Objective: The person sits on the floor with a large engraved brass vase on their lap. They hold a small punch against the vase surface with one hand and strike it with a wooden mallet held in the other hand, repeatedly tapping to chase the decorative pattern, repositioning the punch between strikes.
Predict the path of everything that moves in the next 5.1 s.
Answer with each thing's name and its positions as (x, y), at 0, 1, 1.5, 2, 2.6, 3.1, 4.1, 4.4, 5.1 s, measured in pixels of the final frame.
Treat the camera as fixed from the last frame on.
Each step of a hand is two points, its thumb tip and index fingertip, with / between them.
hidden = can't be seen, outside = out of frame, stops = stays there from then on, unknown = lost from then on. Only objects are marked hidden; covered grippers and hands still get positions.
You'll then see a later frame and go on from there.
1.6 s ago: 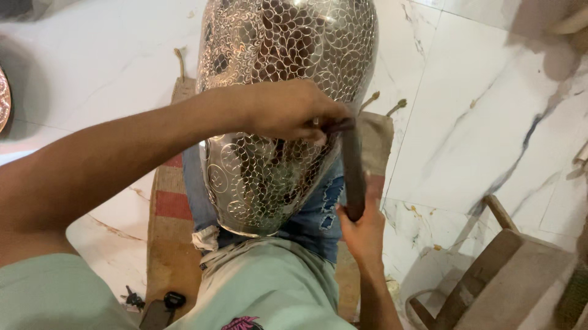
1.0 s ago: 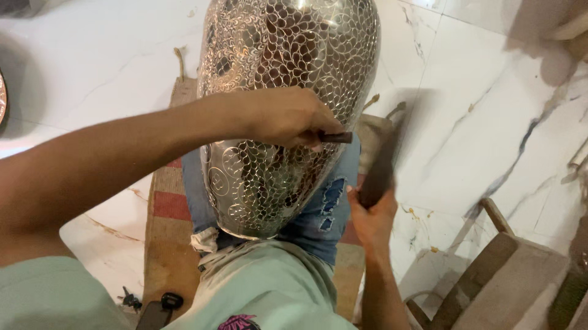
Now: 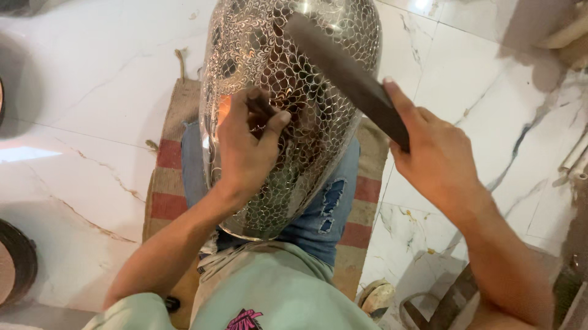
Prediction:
small dark metal punch: (268, 113) (305, 111) (326, 129) (326, 131) (287, 112) (273, 108) (324, 133) (311, 109) (312, 112)
flat dark wooden mallet stick: (367, 96) (366, 94) (364, 163) (428, 156) (350, 99) (387, 44) (446, 185) (401, 99) (371, 100)
left hand: (281, 114)/(263, 96) (310, 126)/(316, 105) (322, 144)/(340, 123) (319, 146)/(338, 134) (292, 120)/(294, 96) (289, 115)/(278, 89) (316, 144)/(335, 136) (312, 123)/(330, 99) (316, 130)/(320, 94)
right hand: (388, 139)/(395, 75) (397, 134)/(397, 75) (350, 202)/(385, 171) (364, 185)/(405, 161) (387, 127)/(375, 64) (359, 90)/outside (367, 191)/(432, 172) (384, 153)/(425, 107) (389, 146)/(409, 89)

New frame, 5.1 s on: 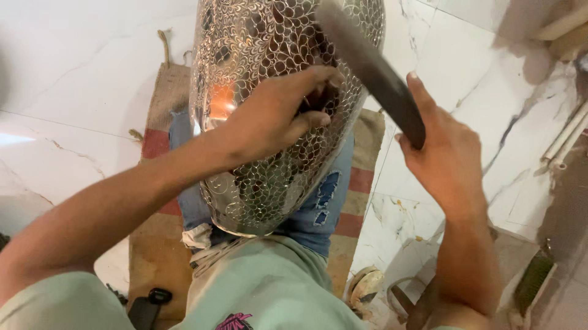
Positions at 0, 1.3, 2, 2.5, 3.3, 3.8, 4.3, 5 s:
small dark metal punch: (317, 97) (329, 135) (296, 105) (271, 115) (154, 171) (156, 162) (163, 110) hidden
flat dark wooden mallet stick: (381, 84) (349, 159) (387, 69) (354, 121) (349, 233) (336, 252) (336, 252) hidden
left hand: (321, 118)/(326, 77) (322, 150)/(342, 138) (303, 122)/(305, 98) (288, 114)/(275, 104) (153, 158)/(150, 155) (147, 146)/(145, 143) (156, 78)/(166, 73) (242, 68)/(257, 73)
right hand: (396, 135)/(423, 73) (340, 194)/(361, 170) (382, 116)/(412, 44) (380, 142)/(336, 87) (358, 197)/(361, 183) (372, 207)/(394, 185) (403, 142)/(396, 120) (340, 105)/(328, 100)

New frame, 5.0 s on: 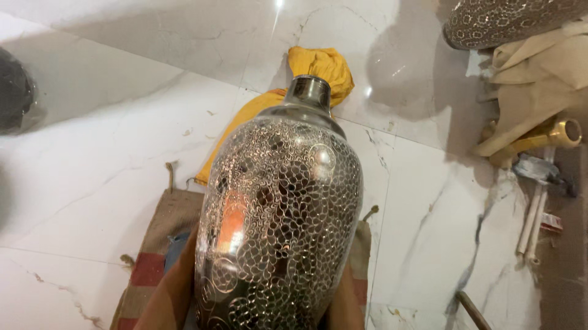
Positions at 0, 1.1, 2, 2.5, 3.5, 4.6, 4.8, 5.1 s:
small dark metal punch: hidden (193, 193) (135, 277) (263, 252) (277, 242) (330, 249) (328, 249) (319, 235)
flat dark wooden mallet stick: hidden hidden outside (390, 305) (416, 306) (372, 263) (366, 264) (369, 241)
left hand: (238, 194)/(251, 194) (209, 177)/(203, 181) (145, 274)/(142, 265) (292, 254)/(272, 229) (294, 244)/(285, 233) (324, 262)/(337, 252) (325, 259)/(333, 251) (321, 251)/(329, 229)
right hand: (329, 225)/(317, 216) (322, 201)/(320, 192) (333, 326)/(346, 308) (366, 321)/(394, 287) (393, 250)/(356, 211) (354, 296)/(385, 268) (353, 292)/(382, 270) (379, 263)/(398, 222)

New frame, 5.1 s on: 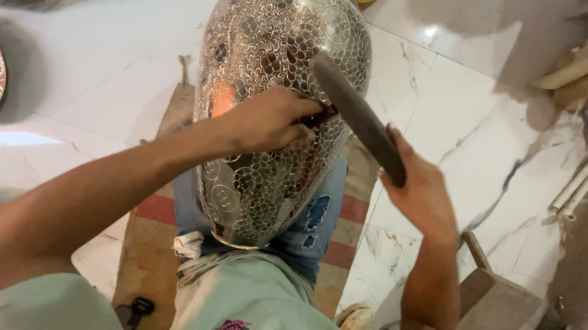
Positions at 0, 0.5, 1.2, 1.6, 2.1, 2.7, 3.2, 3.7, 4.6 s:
small dark metal punch: (314, 118) (262, 128) (245, 132) (253, 132) (305, 105) (308, 116) (253, 134) (271, 97) (326, 122)
flat dark wooden mallet stick: (366, 126) (325, 102) (366, 107) (357, 111) (381, 104) (368, 126) (340, 108) (368, 90) (433, 139)
left hand: (313, 134)/(327, 115) (281, 129)/(270, 110) (269, 128)/(251, 122) (274, 125)/(264, 118) (309, 127)/(318, 91) (312, 138)/(326, 110) (274, 132)/(263, 121) (287, 112)/(280, 87) (319, 141)/(326, 127)
right hand: (379, 167)/(408, 121) (363, 109)/(299, 54) (381, 115)/(315, 67) (347, 113)/(254, 50) (379, 168)/(401, 113) (381, 166)/(418, 119) (369, 123)/(276, 76) (395, 141)/(402, 86) (378, 179)/(435, 148)

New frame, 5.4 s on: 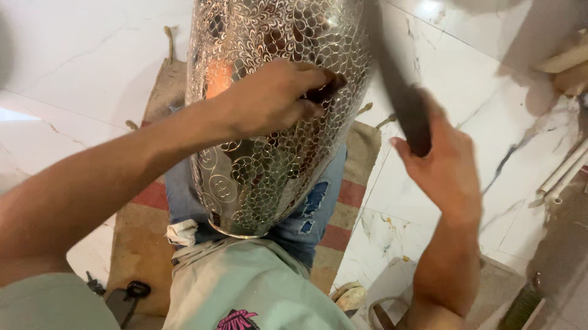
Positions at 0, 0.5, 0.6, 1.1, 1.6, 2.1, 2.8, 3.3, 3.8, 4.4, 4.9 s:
small dark metal punch: (323, 91) (261, 110) (258, 129) (257, 143) (285, 94) (329, 88) (298, 82) (281, 99) (307, 80) (274, 96) (268, 106)
flat dark wooden mallet stick: (402, 93) (303, 69) (382, 109) (329, 110) (380, 73) (383, 90) (385, 73) (361, 72) (391, 105) (374, 81) (363, 139)
left hand: (323, 114)/(339, 82) (283, 111)/(268, 101) (279, 116)/(262, 105) (270, 118)/(261, 107) (300, 104)/(298, 92) (327, 111)/(339, 77) (307, 99)/(306, 72) (305, 96)/(289, 84) (312, 103)/(316, 66) (290, 101)/(281, 79) (272, 124)/(268, 121)
right hand: (393, 141)/(423, 90) (373, 99)/(305, 12) (382, 91)/(285, 39) (368, 112)/(279, 86) (421, 101)/(394, 42) (384, 147)/(412, 98) (420, 108)/(402, 53) (406, 92)/(372, 29) (373, 153)/(415, 103) (402, 100)/(365, 34) (350, 117)/(248, 104)

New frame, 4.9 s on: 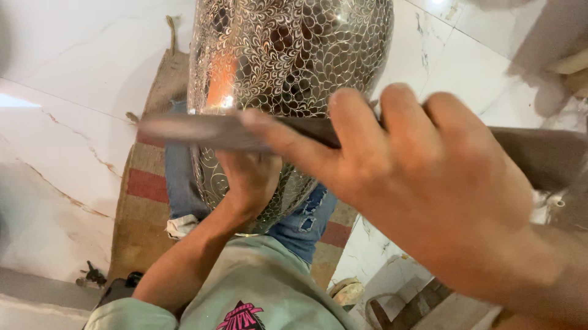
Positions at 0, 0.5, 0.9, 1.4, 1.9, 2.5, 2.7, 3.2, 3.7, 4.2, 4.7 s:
small dark metal punch: (266, 101) (261, 110) (310, 79) (333, 97) (336, 114) (274, 94) (276, 96) (333, 107) (115, 103) (113, 152) (152, 126)
flat dark wooden mallet stick: (367, 144) (400, 84) (413, 58) (373, 132) (385, 132) (410, 52) (478, 52) (430, 103) (315, 172) (336, 189) (365, 198)
left hand: (270, 120)/(266, 117) (286, 99)/(272, 90) (315, 100)/(319, 79) (326, 121)/(347, 91) (324, 130)/(345, 113) (295, 106)/(286, 79) (296, 108)/(283, 82) (326, 119)/(350, 99) (128, 97)/(113, 83) (119, 141)/(120, 130) (153, 99)/(165, 102)
right hand: (354, 118)/(240, 102) (405, 85)/(325, 11) (413, 103)/(443, 29) (359, 179)/(396, 139) (374, 163)/(424, 141) (423, 99)/(432, 30) (409, 88)/(459, 17) (393, 150)/(444, 107) (332, 205)/(335, 161) (342, 215)/(341, 186) (345, 195)/(385, 184)

